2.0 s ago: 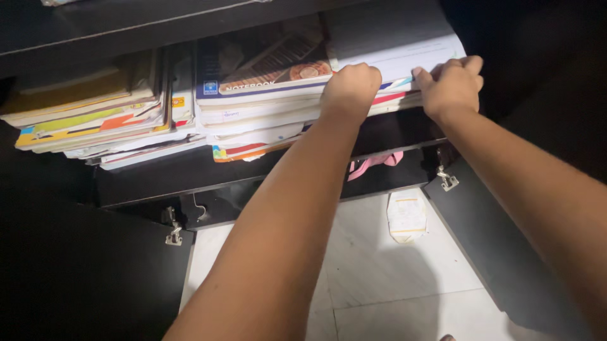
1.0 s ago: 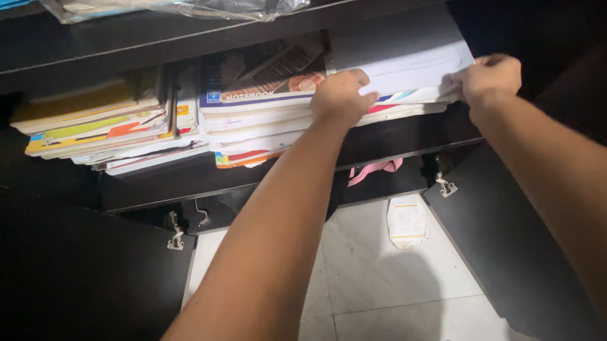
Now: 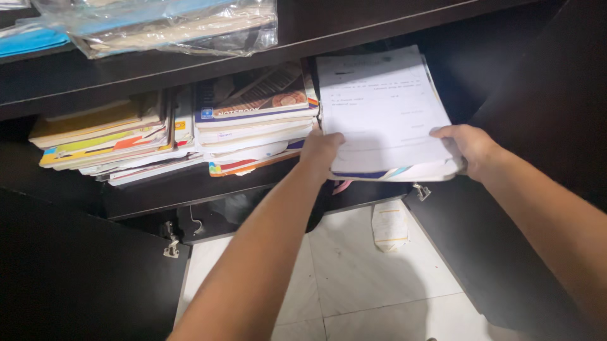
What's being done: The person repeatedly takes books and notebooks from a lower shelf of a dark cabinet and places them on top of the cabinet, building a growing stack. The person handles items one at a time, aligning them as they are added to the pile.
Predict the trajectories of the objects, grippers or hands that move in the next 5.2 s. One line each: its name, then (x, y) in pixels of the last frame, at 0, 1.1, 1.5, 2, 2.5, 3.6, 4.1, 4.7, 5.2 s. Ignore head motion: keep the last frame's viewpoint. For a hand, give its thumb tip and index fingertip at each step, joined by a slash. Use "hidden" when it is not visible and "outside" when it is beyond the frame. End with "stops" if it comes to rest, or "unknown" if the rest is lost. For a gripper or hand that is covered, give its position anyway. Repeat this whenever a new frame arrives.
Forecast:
stack of white papers and notebooks: (384, 116) (390, 147) (414, 152) (526, 152) hidden hidden hidden hidden hidden
left hand: (346, 132)/(341, 131) (338, 148)/(323, 159) (350, 150)/(327, 154) (407, 145)/(373, 153) unknown
right hand: (434, 133)/(433, 139) (433, 144)/(427, 137) (482, 149)/(469, 149) outside unknown

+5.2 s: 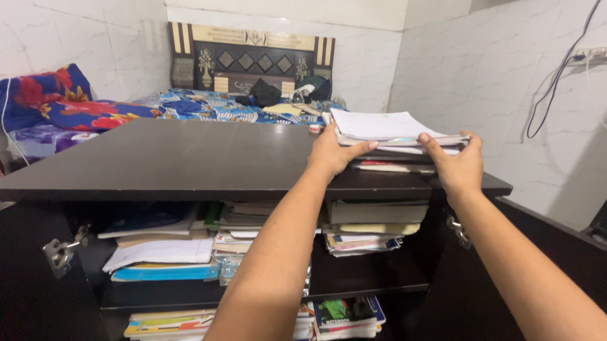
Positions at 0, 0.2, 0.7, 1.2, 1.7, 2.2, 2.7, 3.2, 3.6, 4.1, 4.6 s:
stack of white papers and notebooks: (391, 131) (391, 126) (385, 125) (384, 126) (387, 126) (386, 125) (384, 123) (382, 122) (383, 122) (390, 133) (390, 133)
left hand: (374, 147)/(345, 124) (372, 141)/(347, 123) (367, 138)/(335, 127) (361, 130)/(347, 136) (357, 119)/(331, 124) (356, 119)/(334, 121) (365, 137)/(336, 119) (362, 136)/(338, 121) (360, 126)/(317, 114) (399, 154)/(351, 104) (381, 232)/(389, 181)
right hand: (422, 137)/(463, 134) (419, 138)/(460, 129) (424, 130)/(464, 128) (441, 125)/(451, 138) (444, 124)/(474, 124) (447, 127)/(472, 127) (450, 127)/(453, 140) (445, 131)/(454, 135) (434, 132)/(464, 124) (424, 160)/(462, 137) (423, 211)/(467, 185)

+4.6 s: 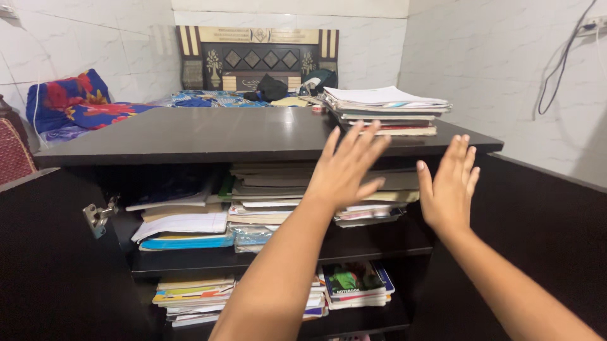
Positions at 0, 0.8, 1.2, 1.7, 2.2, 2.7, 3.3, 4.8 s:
green bear notebook with blue book: (356, 279) (356, 279) (356, 279) (356, 279) (350, 285) (350, 287) (355, 289) (361, 314)
left hand: (381, 184)/(385, 136) (366, 322)/(388, 289) outside/(366, 310) outside/(348, 306) (353, 339)/(345, 305) outside/(345, 304) (355, 340)/(344, 304) (357, 327)/(324, 309)
right hand: (419, 164)/(460, 137) (406, 284)/(435, 257) (389, 317)/(413, 294) (371, 309)/(390, 293) (361, 293)/(382, 298) (362, 298)/(385, 294) (375, 296)/(381, 291) (390, 315)/(385, 332)

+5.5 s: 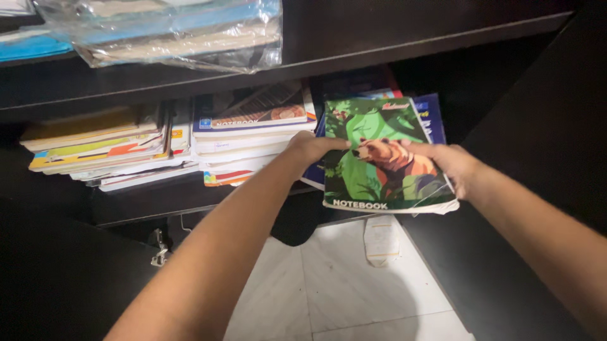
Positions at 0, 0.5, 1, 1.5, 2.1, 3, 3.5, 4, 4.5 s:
green bear notebook with blue book: (384, 153) (398, 166) (461, 195) outside hidden hidden hidden hidden hidden
left hand: (349, 145)/(338, 149) (358, 155)/(339, 160) (386, 180)/(356, 177) unknown
right hand: (404, 143)/(401, 159) (434, 151)/(434, 146) (520, 170)/(495, 182) unknown

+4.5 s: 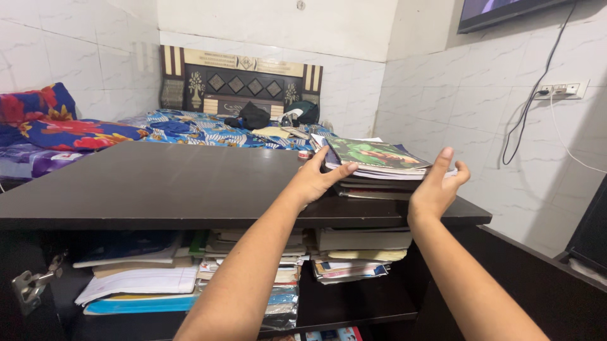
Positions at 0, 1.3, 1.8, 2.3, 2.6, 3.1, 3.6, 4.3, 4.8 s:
green bear notebook with blue book: (377, 156) (376, 152) (371, 151) (368, 150) (367, 151) (368, 151) (366, 149) (373, 149) (373, 149)
left hand: (355, 168)/(337, 148) (353, 169)/(327, 150) (348, 164)/(330, 146) (348, 163)/(324, 146) (347, 163)/(323, 147) (347, 164)/(324, 148) (358, 165)/(317, 135) (364, 178)/(316, 132) (359, 205)/(311, 154)
right hand: (449, 152)/(456, 163) (439, 152)/(464, 157) (428, 150)/(465, 163) (426, 151)/(457, 159) (424, 151)/(457, 155) (419, 156)/(452, 159) (386, 152)/(403, 143) (377, 159)/(416, 149) (380, 205)/(417, 177)

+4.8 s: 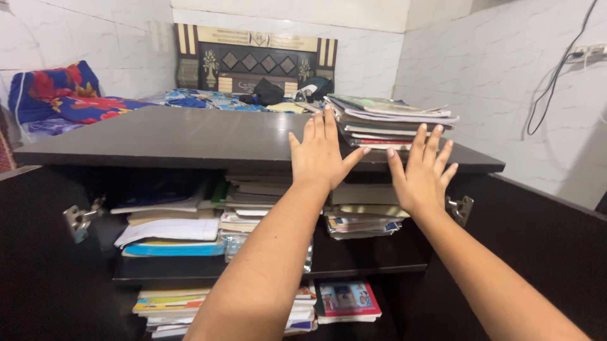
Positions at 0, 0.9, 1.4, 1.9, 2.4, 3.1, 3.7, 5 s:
left hand: (369, 151)/(324, 105) (360, 283)/(366, 238) (350, 339)/(357, 302) outside/(336, 320) (329, 328)/(313, 311) (329, 340)/(319, 319) outside/(314, 317) outside/(314, 324)
right hand: (389, 152)/(426, 126) (388, 258)/(422, 224) (368, 309)/(391, 280) (351, 335)/(370, 309) (348, 317)/(373, 315) (359, 316)/(370, 315) (354, 317)/(364, 315) (362, 317)/(369, 315)

